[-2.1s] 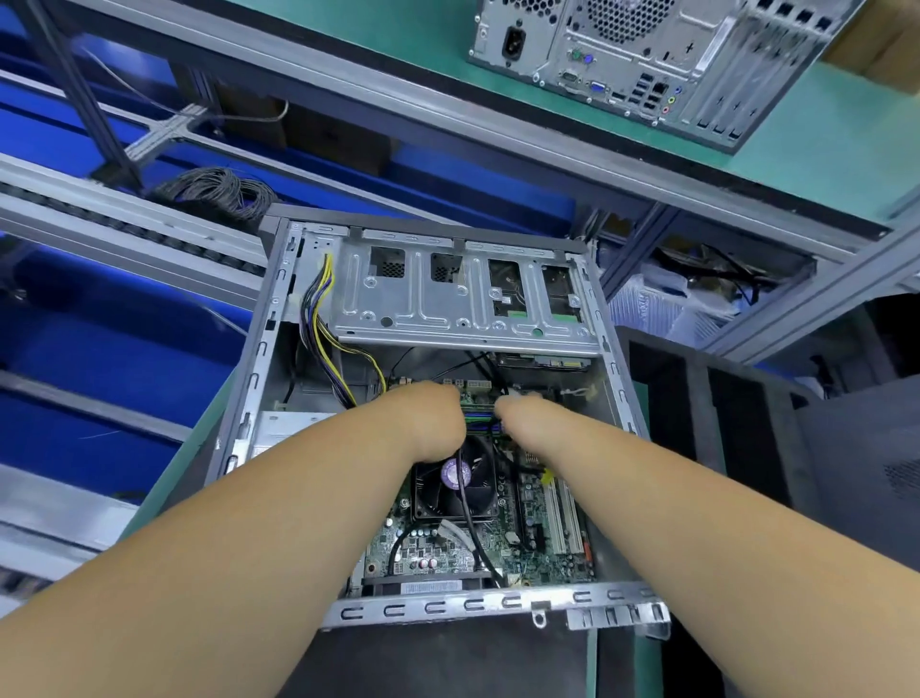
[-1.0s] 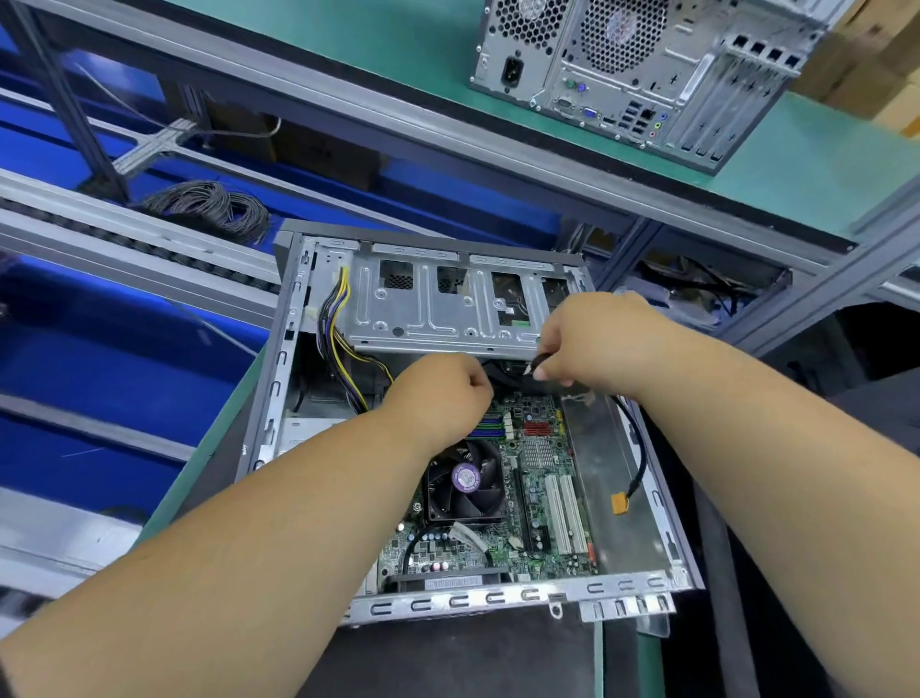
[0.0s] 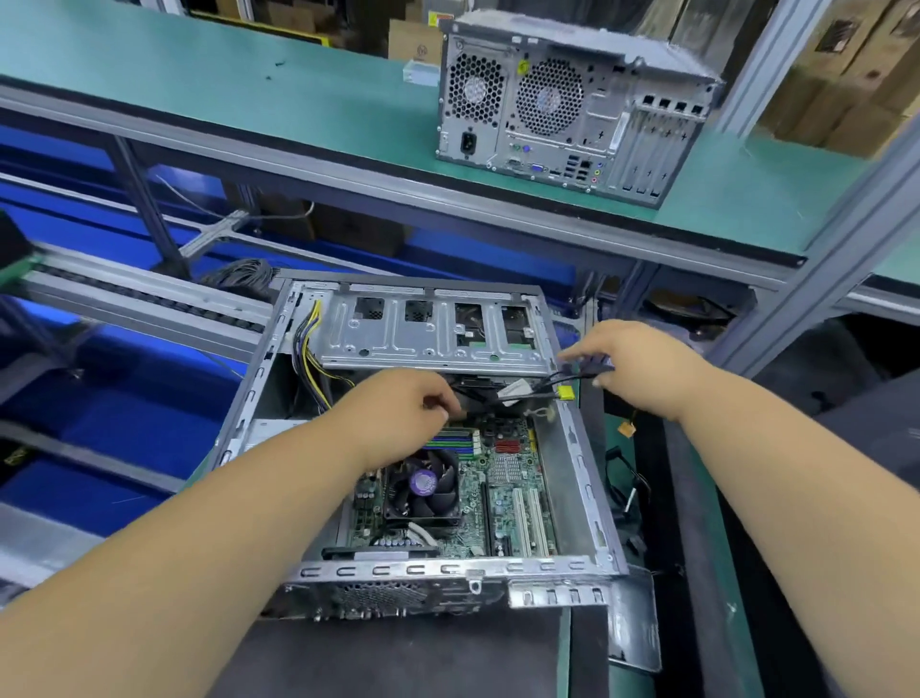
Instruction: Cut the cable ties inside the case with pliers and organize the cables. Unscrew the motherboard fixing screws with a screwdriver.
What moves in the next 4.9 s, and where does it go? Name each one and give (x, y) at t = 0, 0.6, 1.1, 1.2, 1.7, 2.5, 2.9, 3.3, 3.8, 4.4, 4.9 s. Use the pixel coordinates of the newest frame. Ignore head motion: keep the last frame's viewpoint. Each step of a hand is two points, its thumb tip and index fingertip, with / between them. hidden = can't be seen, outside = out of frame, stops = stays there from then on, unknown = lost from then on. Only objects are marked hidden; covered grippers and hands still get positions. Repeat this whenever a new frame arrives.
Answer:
yellow and black screwdriver: hidden hidden hidden hidden hidden outside outside outside outside (535, 400) (518, 441)
black cable with orange connector: (582, 373) (573, 423) stops
black cable with yellow connector: (529, 396) (515, 472) stops
left hand: (444, 408)/(460, 410) (500, 478)/(523, 477) (510, 478)/(540, 475) (464, 474)/(497, 471) outside outside outside outside outside (370, 414)/(387, 411) (457, 434)/(476, 437)
right hand: (595, 381)/(558, 356) (713, 446)/(697, 442) (666, 486)/(647, 486) (604, 471)/(590, 477) (62, 488)/(19, 495) outside outside outside outside/(31, 474) (522, 372)/(541, 385) (497, 435)/(512, 429)

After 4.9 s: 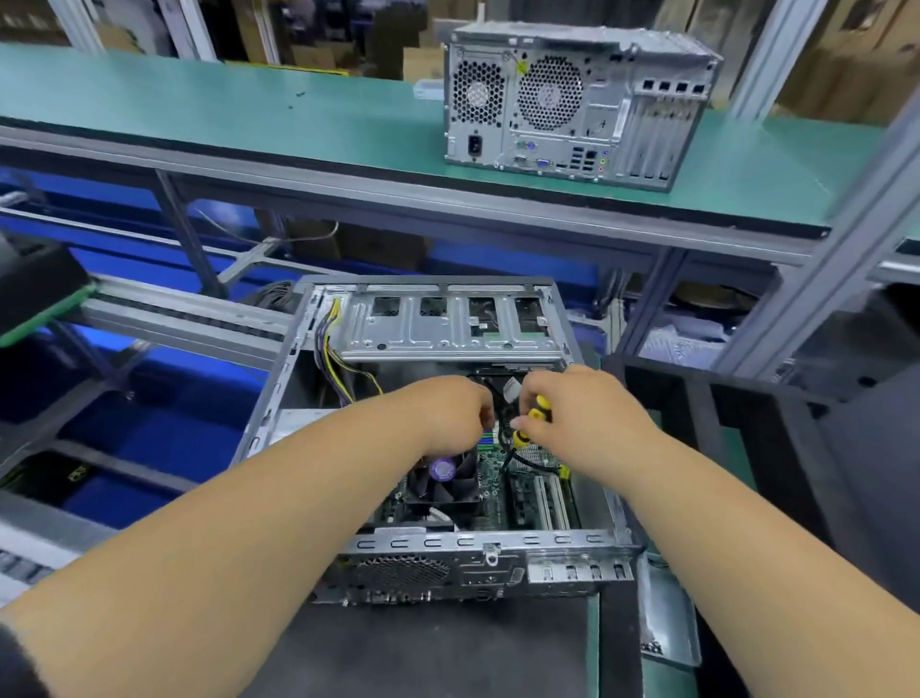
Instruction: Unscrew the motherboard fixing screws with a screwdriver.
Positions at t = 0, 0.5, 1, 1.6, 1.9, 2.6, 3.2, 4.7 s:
yellow and black screwdriver: (532, 422) (537, 398) (517, 404) (513, 408) (515, 408) (508, 415) (510, 416) (517, 412)
left hand: (472, 420)/(492, 423) (477, 421)/(517, 411) (467, 419)/(513, 402) (467, 417)/(494, 417) (465, 409)/(480, 415) (434, 408)/(426, 418) (431, 411)/(425, 419) (437, 415)/(432, 426)
right hand: (510, 416)/(525, 410) (518, 388)/(536, 383) (500, 392)/(515, 385) (498, 397)/(512, 388) (498, 398)/(514, 388) (497, 394)/(515, 389) (503, 395)/(518, 390) (510, 401)/(510, 387)

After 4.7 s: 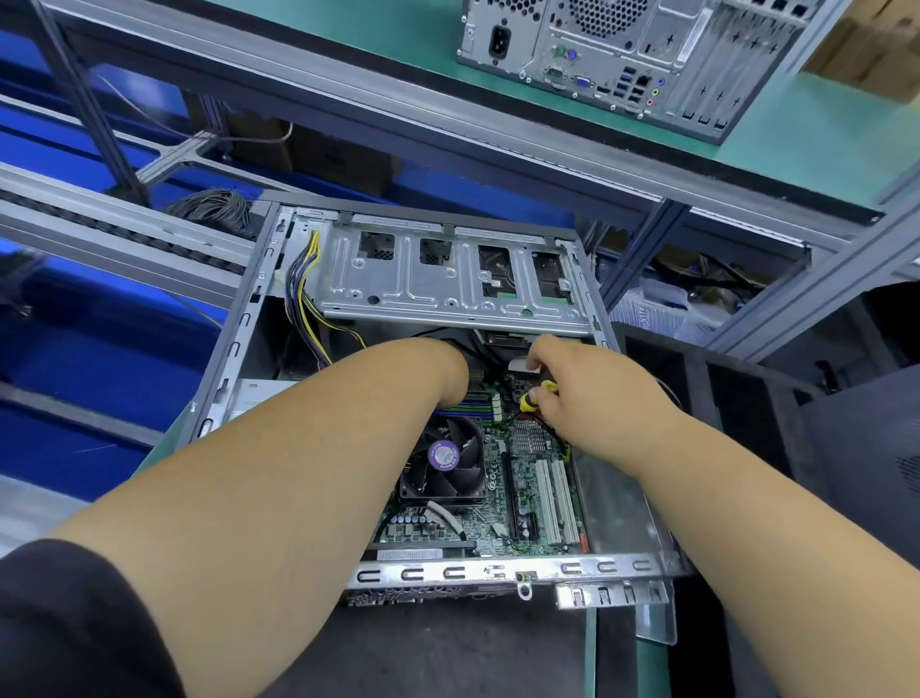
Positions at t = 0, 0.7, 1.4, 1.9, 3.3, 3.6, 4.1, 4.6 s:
yellow and black screwdriver: (538, 396) (534, 388) (537, 387) (537, 387) (535, 375) (537, 383) (540, 381) (538, 376)
left hand: (434, 386)/(426, 396) (435, 384)/(428, 394) (436, 382)/(429, 395) (463, 379)/(469, 384) (505, 428)/(485, 378) (505, 426)/(483, 373) (500, 376)/(485, 374) (495, 394)/(506, 376)

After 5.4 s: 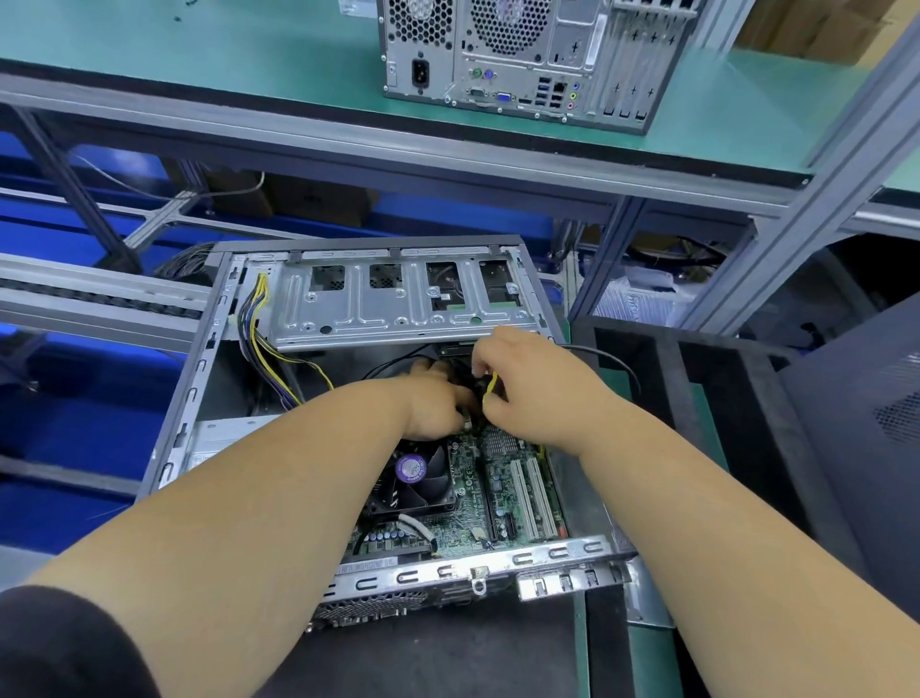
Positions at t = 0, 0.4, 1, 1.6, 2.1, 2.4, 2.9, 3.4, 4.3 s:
yellow and black screwdriver: (492, 386) (492, 389) (493, 391) (496, 387) (539, 351) (620, 353) (821, 404) (745, 373) (723, 328)
black cable with orange connector: (598, 353) (598, 353) (598, 353) (598, 353) (598, 353) (598, 353) (598, 353) (590, 370) (573, 405)
left hand: (461, 420)/(475, 412) (456, 417)/(474, 411) (454, 419)/(478, 413) (450, 415)/(476, 406) (471, 437)/(488, 409) (521, 410)/(512, 430) (725, 558)/(707, 552) (688, 442)/(669, 443) (536, 407)/(526, 398)
right hand: (489, 390)/(481, 370) (492, 380)/(481, 363) (495, 384)/(480, 367) (500, 375)/(485, 363) (554, 332)/(538, 310) (647, 331)/(641, 314) (829, 385)/(831, 390) (753, 372)/(764, 365) (735, 329)/(736, 310)

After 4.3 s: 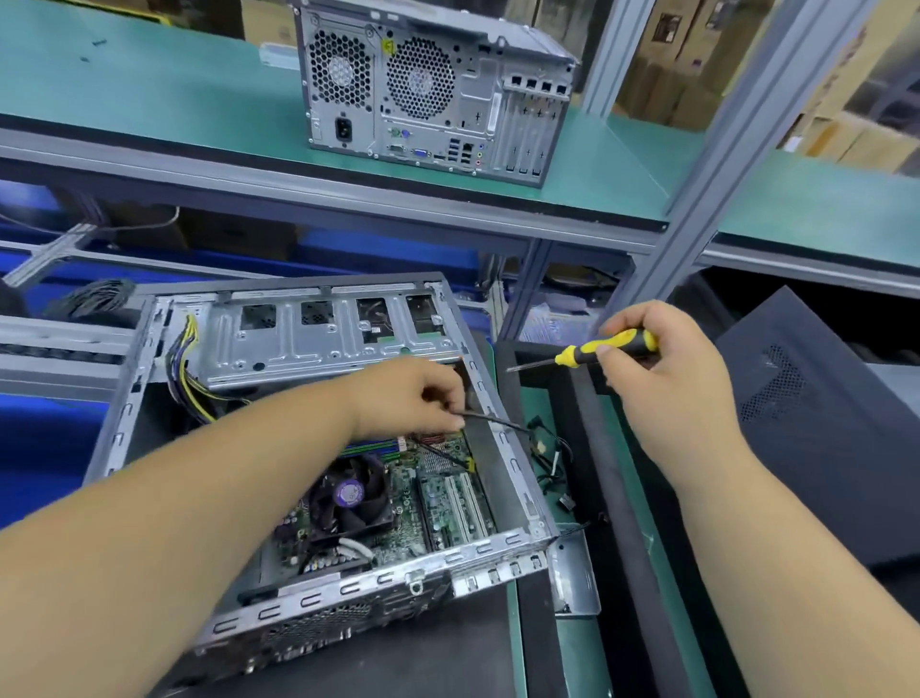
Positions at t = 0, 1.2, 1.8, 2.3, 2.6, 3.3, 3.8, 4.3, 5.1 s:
yellow and black screwdriver: (597, 348) (465, 399) (459, 414) (457, 413) (458, 412) (457, 413) (457, 414) (457, 415) (444, 421)
black cable with orange connector: (493, 420) (271, 532) hidden hidden hidden hidden hidden hidden hidden
black cable with yellow connector: (446, 455) (278, 497) (350, 509) (350, 509) hidden hidden hidden hidden hidden
left hand: (461, 425)/(452, 417) (304, 463)/(304, 450) (424, 443)/(436, 434) (426, 445)/(458, 431) (427, 451)/(460, 441) (422, 455)/(459, 440) (423, 454)/(460, 439) (427, 456)/(459, 438) (421, 454)/(453, 431)
right hand: (605, 349)/(603, 334) (467, 397)/(457, 391) (469, 406)/(457, 404) (468, 404)/(456, 401) (472, 402)/(458, 403) (466, 403)/(454, 401) (470, 402)/(454, 403) (468, 404)/(454, 404) (453, 397)/(437, 396)

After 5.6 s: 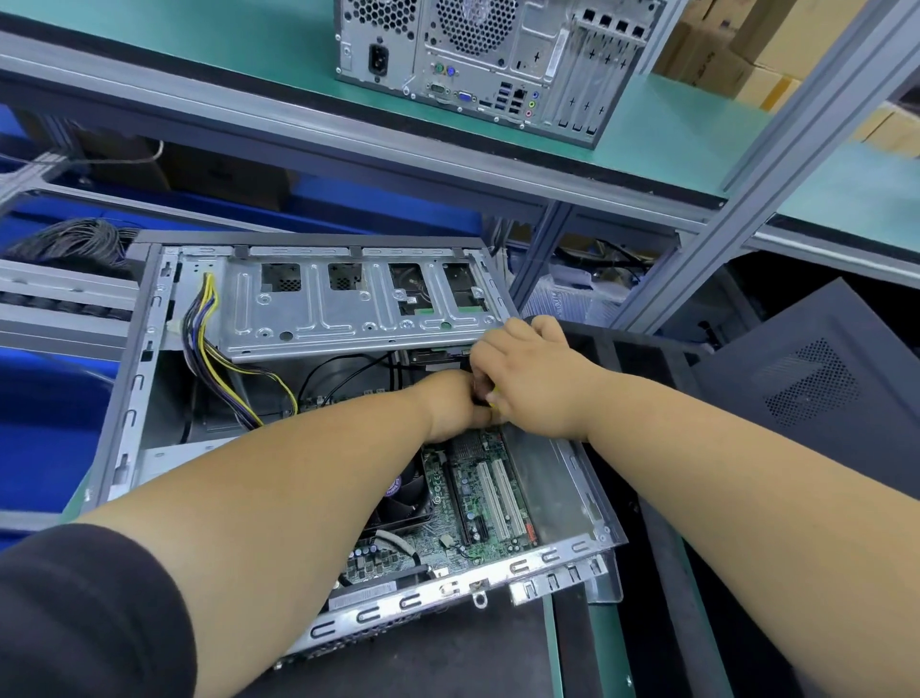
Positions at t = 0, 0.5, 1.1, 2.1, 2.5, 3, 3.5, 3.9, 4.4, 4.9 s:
yellow and black screwdriver: (489, 402) (490, 393) (497, 381) stops
right hand: (490, 392)/(482, 375) (491, 383)/(488, 367) (494, 374)/(486, 356) (482, 382)/(485, 363) (496, 384)/(482, 357) (500, 387)/(479, 360) (491, 384)/(479, 358) (526, 376)/(480, 363) (522, 383)/(472, 371) (508, 376)/(476, 365)

